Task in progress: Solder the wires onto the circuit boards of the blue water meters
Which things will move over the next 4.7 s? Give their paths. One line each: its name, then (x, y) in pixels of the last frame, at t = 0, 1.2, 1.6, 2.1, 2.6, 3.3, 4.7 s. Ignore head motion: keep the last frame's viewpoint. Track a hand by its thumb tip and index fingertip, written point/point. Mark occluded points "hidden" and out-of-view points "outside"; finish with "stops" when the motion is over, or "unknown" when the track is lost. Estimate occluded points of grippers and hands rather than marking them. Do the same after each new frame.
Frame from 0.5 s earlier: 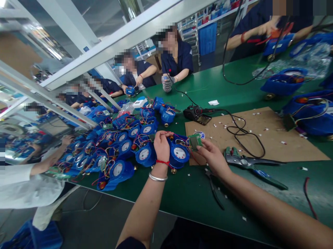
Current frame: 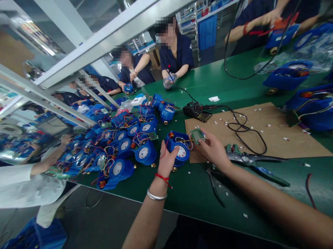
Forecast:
blue water meter: (178, 149) (178, 135) stops
black soldering iron: (209, 108) (209, 108) (209, 108) (209, 108) (227, 110) (229, 112) (229, 124)
left hand: (177, 147)/(167, 139) (192, 156)/(192, 146) (201, 140)/(198, 140) (196, 142)/(197, 140) stops
right hand: (200, 140)/(200, 129) (201, 135)/(198, 128) (202, 135)/(198, 128) (207, 115)/(206, 113) (213, 109)/(214, 107) (220, 110)/(220, 114) (221, 127)/(217, 121)

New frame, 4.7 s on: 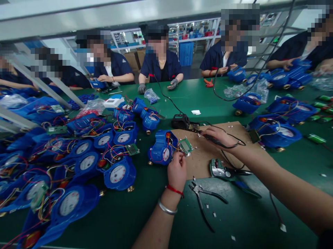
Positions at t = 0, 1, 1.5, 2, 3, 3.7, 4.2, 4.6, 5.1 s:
black soldering iron: (213, 140) (230, 131) (225, 166) (223, 169) stops
right hand: (207, 142)/(204, 136) (221, 129)/(221, 128) (211, 164)/(211, 158) (209, 167)/(208, 161) (208, 170)/(205, 164) (208, 169)/(206, 165) (208, 170)/(205, 165) (209, 169)/(206, 165) (209, 168)/(207, 163)

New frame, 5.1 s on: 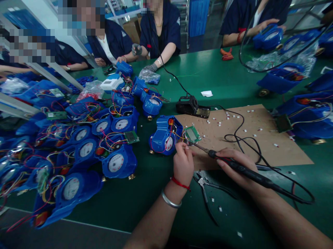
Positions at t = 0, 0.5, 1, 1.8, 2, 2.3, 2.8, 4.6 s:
black soldering iron: (237, 167) (240, 162) (239, 162) (239, 163) (245, 162) (253, 159) (270, 133) (210, 100)
short red and black wire: hidden hidden (184, 143) (184, 143) (185, 144) (191, 151) (203, 164) (203, 164)
left hand: (188, 147)/(188, 147) (185, 146)/(183, 140) (185, 146)/(181, 137) (185, 145)/(181, 136) (185, 147)/(181, 138) (209, 167)/(209, 156) (157, 150)/(153, 146) (194, 153)/(198, 153)
right hand: (219, 163)/(217, 157) (224, 160)/(222, 153) (221, 159)/(219, 153) (223, 161)/(220, 154) (228, 158)/(227, 152) (237, 153)/(237, 145) (240, 124)/(239, 118) unknown

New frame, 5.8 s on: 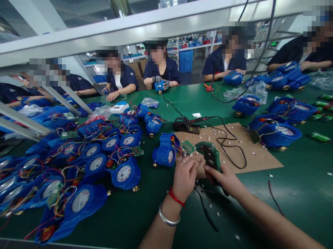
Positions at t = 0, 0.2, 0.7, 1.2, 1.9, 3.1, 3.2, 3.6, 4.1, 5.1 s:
black soldering iron: (198, 120) (198, 120) (198, 120) (198, 120) (198, 120) (198, 120) (198, 120) (198, 120) (198, 120) (212, 147)
green-handled wire stripper: (214, 169) (224, 171) (226, 177) (226, 176) (226, 177) (233, 181) stops
left hand: (198, 163)/(201, 168) (198, 163)/(201, 165) (200, 165)/(203, 167) (199, 165)/(201, 169) (199, 165)/(201, 166) (192, 160)/(192, 157) (192, 160)/(193, 158) (195, 161)/(194, 158) (194, 162)/(196, 158) (199, 161)/(201, 160)
right hand: (204, 168)/(208, 177) (217, 174)/(211, 175) (225, 179)/(224, 190) (224, 178)/(224, 191) (220, 180)/(223, 191) (238, 189)/(233, 172) (237, 188)/(232, 172) (275, 129)/(239, 137) (209, 131)/(207, 131) (211, 150)/(207, 140)

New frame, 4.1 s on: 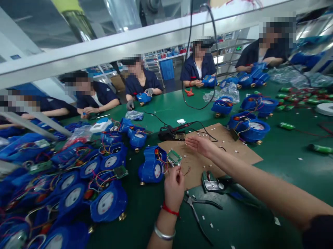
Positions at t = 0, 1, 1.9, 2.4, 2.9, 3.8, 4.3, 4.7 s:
black soldering iron: (182, 127) (197, 153) (193, 162) (193, 166) (196, 164) (216, 169) stops
left hand: (180, 173)/(182, 168) (186, 170)/(189, 168) (186, 174)/(186, 172) (187, 173)/(188, 170) (180, 173)/(183, 172) (178, 175)/(181, 176) stops
right hand: (192, 137)/(190, 138) (195, 157)/(191, 148) (197, 165)/(185, 156) (196, 165)/(184, 156) (195, 163)/(187, 155) (206, 169)/(204, 168) stops

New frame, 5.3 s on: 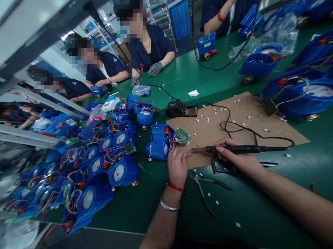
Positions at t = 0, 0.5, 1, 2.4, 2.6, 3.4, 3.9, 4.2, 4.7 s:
black soldering iron: (232, 149) (233, 150) (236, 148) (240, 145) (240, 145) (238, 148) (201, 166) (203, 164) (241, 155)
left hand: (185, 155)/(188, 156) (187, 155)/(189, 156) (186, 155)/(188, 156) (176, 161)/(184, 164) (183, 165)/(184, 164) (186, 163)/(183, 163) (192, 163)/(186, 160) (190, 165)/(191, 162) (186, 157)/(189, 158)
right hand: (218, 149)/(216, 149) (217, 150)/(215, 150) (220, 147)/(217, 147) (227, 142)/(222, 142) (227, 142)/(222, 142) (224, 147)/(220, 140) (199, 165)/(183, 156) (198, 163)/(186, 155) (225, 154)/(221, 143)

